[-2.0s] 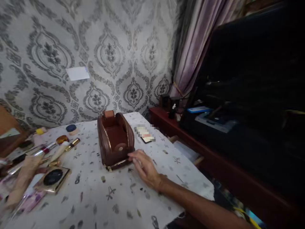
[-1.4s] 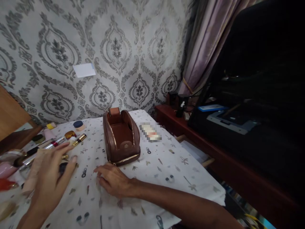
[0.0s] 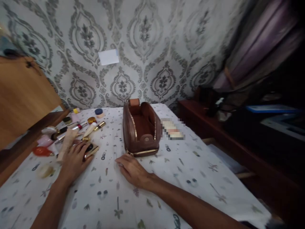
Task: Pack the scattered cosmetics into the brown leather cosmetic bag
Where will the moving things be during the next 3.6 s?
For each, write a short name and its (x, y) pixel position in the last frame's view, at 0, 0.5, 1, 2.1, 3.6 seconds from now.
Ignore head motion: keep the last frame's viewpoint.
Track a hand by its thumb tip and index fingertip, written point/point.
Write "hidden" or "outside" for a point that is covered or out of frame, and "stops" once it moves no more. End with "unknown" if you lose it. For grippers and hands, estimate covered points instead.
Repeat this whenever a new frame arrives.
square gold compact with black circle: (90, 150) (88, 146) (107, 158) (118, 153) (119, 154)
left hand: (92, 154)/(90, 144) (89, 152)/(87, 145) (102, 145)/(105, 150) (117, 156)/(119, 147) (108, 156)/(118, 154)
right hand: (120, 167)/(115, 165) (121, 167)/(116, 165) (118, 168)/(115, 156) (125, 154)/(121, 152) (115, 176)/(124, 144)

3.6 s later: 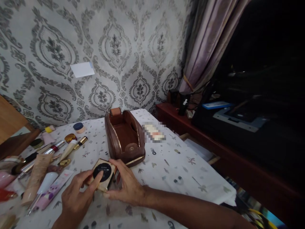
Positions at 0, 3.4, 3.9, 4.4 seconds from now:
left hand: (90, 179)/(101, 174) (117, 149)/(120, 143) stops

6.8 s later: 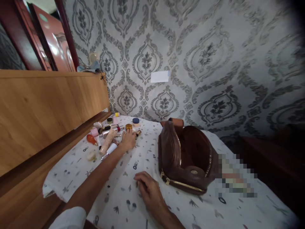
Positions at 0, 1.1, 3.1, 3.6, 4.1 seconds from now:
long beige tube: (108, 141) (108, 141) (109, 137) (98, 138) (97, 146)
slim gold and black bottle: (137, 133) (146, 137) (125, 137) stops
left hand: (134, 139)/(135, 135) (145, 144)/(148, 143) (112, 139)/(108, 136) (99, 142)/(99, 137) (101, 147)/(100, 144)

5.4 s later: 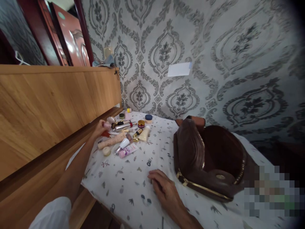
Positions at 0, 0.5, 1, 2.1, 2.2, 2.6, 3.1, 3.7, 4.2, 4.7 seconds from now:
round pink powder jar: (111, 120) (111, 120) hidden (136, 133) (141, 137) (154, 151) (158, 160) (159, 156) (158, 167) (161, 169)
right hand: (154, 179)/(147, 180) (154, 178)/(147, 179) (154, 178)/(147, 179) (154, 177)/(149, 176) (152, 175)/(149, 174) (165, 161)/(161, 158) (166, 165)/(163, 157) (166, 165)/(162, 157) (156, 174)/(159, 158) (154, 175)/(161, 159)

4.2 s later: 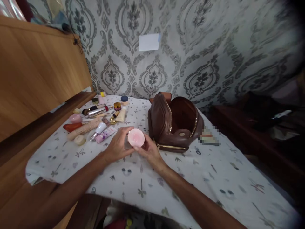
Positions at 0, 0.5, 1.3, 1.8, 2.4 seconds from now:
round pink powder jar: (136, 139) (137, 140) (137, 142) (141, 142) (200, 124)
left hand: (137, 147)/(134, 128) (136, 147)/(136, 130) (138, 150)/(135, 129) (142, 152)/(136, 128) (171, 136)/(176, 133)
right hand: (134, 146)/(136, 132) (133, 148)/(138, 132) (138, 146)/(138, 134) (151, 134)/(138, 136) (221, 114)/(197, 117)

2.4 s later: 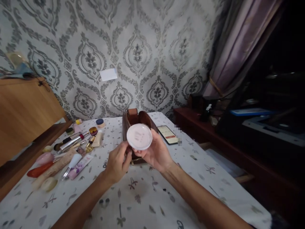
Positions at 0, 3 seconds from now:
left hand: (129, 151)/(132, 147) (136, 156)/(143, 146)
right hand: (147, 127)/(136, 133) (137, 118)/(133, 118)

